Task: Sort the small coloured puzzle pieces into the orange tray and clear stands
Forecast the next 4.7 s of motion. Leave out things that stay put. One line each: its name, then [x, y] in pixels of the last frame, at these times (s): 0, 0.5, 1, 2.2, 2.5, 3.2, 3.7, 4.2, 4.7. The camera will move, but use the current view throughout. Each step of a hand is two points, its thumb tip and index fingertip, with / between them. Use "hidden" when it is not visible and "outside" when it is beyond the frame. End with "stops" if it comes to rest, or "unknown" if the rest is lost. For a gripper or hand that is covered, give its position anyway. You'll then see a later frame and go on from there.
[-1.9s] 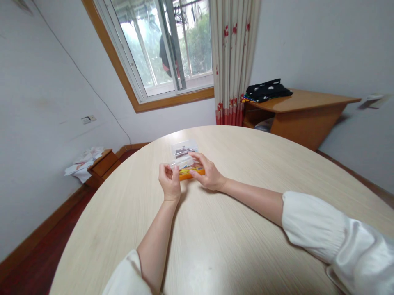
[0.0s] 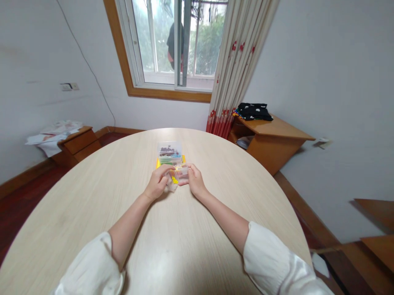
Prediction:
small clear plastic box: [177, 177] [179, 175] [179, 177] [179, 172] [176, 170] [181, 157] [208, 157] [211, 158] [211, 158]
yellow puzzle pieces: [174, 179] [177, 179] [176, 180] [179, 187] stops
left hand: [167, 178]/[175, 172] [168, 179]/[177, 167] [173, 181]/[179, 174] [176, 179]/[179, 165] [175, 176]/[175, 166] [171, 175]/[173, 160] [160, 163]/[153, 172] [150, 161]/[151, 161] [160, 162]/[156, 153]
right hand: [185, 167]/[182, 167] [191, 166]/[185, 168] [191, 166]/[185, 173] [189, 163]/[188, 167] [184, 166]/[185, 163] [185, 170]/[181, 171] [209, 164]/[209, 166] [197, 167]/[193, 161] [187, 173]/[183, 162]

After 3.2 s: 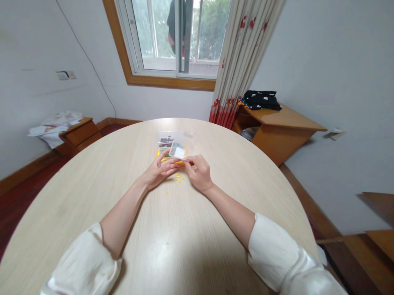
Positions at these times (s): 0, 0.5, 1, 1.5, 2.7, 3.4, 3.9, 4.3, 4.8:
small clear plastic box: [181, 147] [211, 147] stops
clear hinged box for brown pieces: [167, 139] [167, 139] [167, 139] [167, 139] [172, 140] [172, 143] [165, 148] [163, 161] [165, 162]
brown puzzle pieces: [166, 141] [166, 141] [166, 141] [166, 141] [173, 141] [171, 143] [163, 149] [164, 166] [167, 172]
left hand: [171, 166]/[173, 151] [158, 153]/[152, 163] [149, 152]/[150, 151] [160, 152]/[156, 143] [164, 156]/[162, 145] [169, 158]/[164, 144] [159, 154]/[151, 147] [164, 157]/[155, 147] [166, 158]/[162, 147]
right hand: [185, 161]/[182, 162] [211, 155]/[212, 158] [199, 159]/[194, 151] [188, 164]/[184, 153] [182, 157]/[184, 143] [180, 147]/[187, 132] [174, 152]/[177, 145] [164, 166]/[163, 156] [166, 167]/[161, 164]

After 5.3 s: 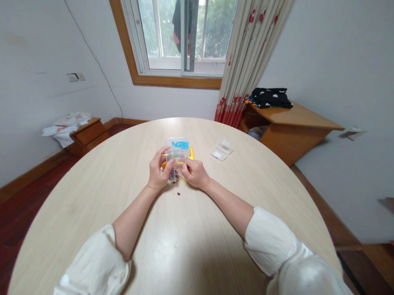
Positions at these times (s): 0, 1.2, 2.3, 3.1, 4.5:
clear hinged box for brown pieces: [174, 166] [178, 157] [183, 155] [208, 145] [209, 162]
left hand: [172, 160]/[171, 148] [160, 156]/[166, 149] [162, 160]/[165, 151] [159, 158]/[162, 151] [169, 161]/[165, 150]
right hand: [181, 164]/[179, 168] [196, 159]/[189, 159] [199, 152]/[197, 155] [227, 142]/[221, 130] [222, 143]/[216, 139]

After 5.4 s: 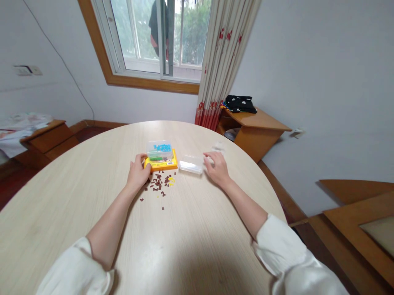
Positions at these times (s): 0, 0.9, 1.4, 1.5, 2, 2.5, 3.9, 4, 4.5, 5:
clear hinged box for brown pieces: [192, 165] [190, 159] [195, 157] stops
clear hinged box for blue pieces: [159, 147] [159, 147] [159, 147] [159, 147] [146, 154] [183, 167] [185, 171] stops
blue puzzle pieces: [163, 147] [163, 147] [163, 147] [163, 147] [149, 150] [182, 167] [187, 173] [187, 174] [189, 179] [177, 172]
left hand: [148, 164]/[148, 156] [140, 163]/[139, 156] unknown
right hand: [205, 159]/[202, 156] [194, 169]/[189, 166] [196, 168]/[192, 164] [196, 168]/[191, 164] [196, 168]/[191, 162] [186, 174]/[180, 160] [190, 173]/[181, 165] [190, 172]/[181, 164] [190, 168]/[183, 170] [198, 165]/[188, 161]

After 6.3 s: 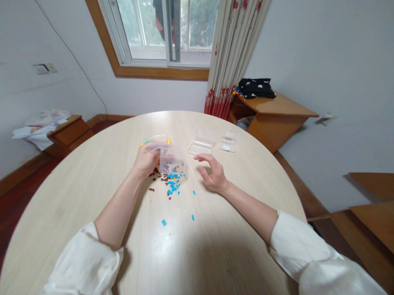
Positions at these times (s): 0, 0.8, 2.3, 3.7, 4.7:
clear hinged box for blue pieces: [166, 159] [165, 147] [182, 144] stops
clear hinged box for green pieces: [155, 143] [155, 143] [155, 143] [149, 151] [167, 155]
green puzzle pieces: [150, 144] [150, 144] [150, 144] hidden [167, 158]
left hand: [168, 150]/[167, 146] [163, 148]/[165, 144] [146, 151]/[145, 143] [150, 148]/[149, 142] [155, 158]/[160, 142]
right hand: [198, 167]/[193, 156] [196, 160]/[191, 152] [191, 147]/[191, 147] [149, 155]/[147, 146] [177, 144]/[174, 145]

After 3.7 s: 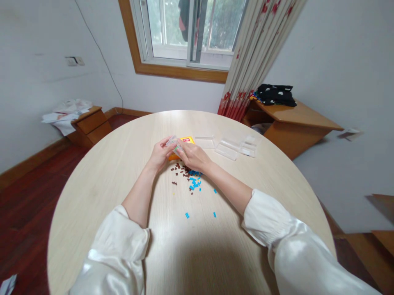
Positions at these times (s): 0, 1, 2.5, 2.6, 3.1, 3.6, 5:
clear hinged box for green pieces: [174, 147] [192, 152] [195, 139] [203, 136] [205, 136] [193, 141] [181, 138]
orange plastic tray case: [181, 148] [181, 148] [181, 148] [181, 148] [182, 146] [153, 141] [186, 145]
green puzzle pieces: hidden [190, 155] [191, 166] stops
left hand: [178, 143]/[175, 138] [182, 153]/[185, 139] [177, 138]/[177, 129] [169, 133]/[169, 127] [179, 158]/[177, 145] [159, 149]/[146, 139] [179, 150]/[181, 142]
right hand: [175, 150]/[172, 142] [205, 143]/[199, 143] [205, 135]/[201, 137] [210, 132]/[206, 136] [213, 133]/[213, 138] [200, 133]/[199, 136] [186, 147]/[195, 123]

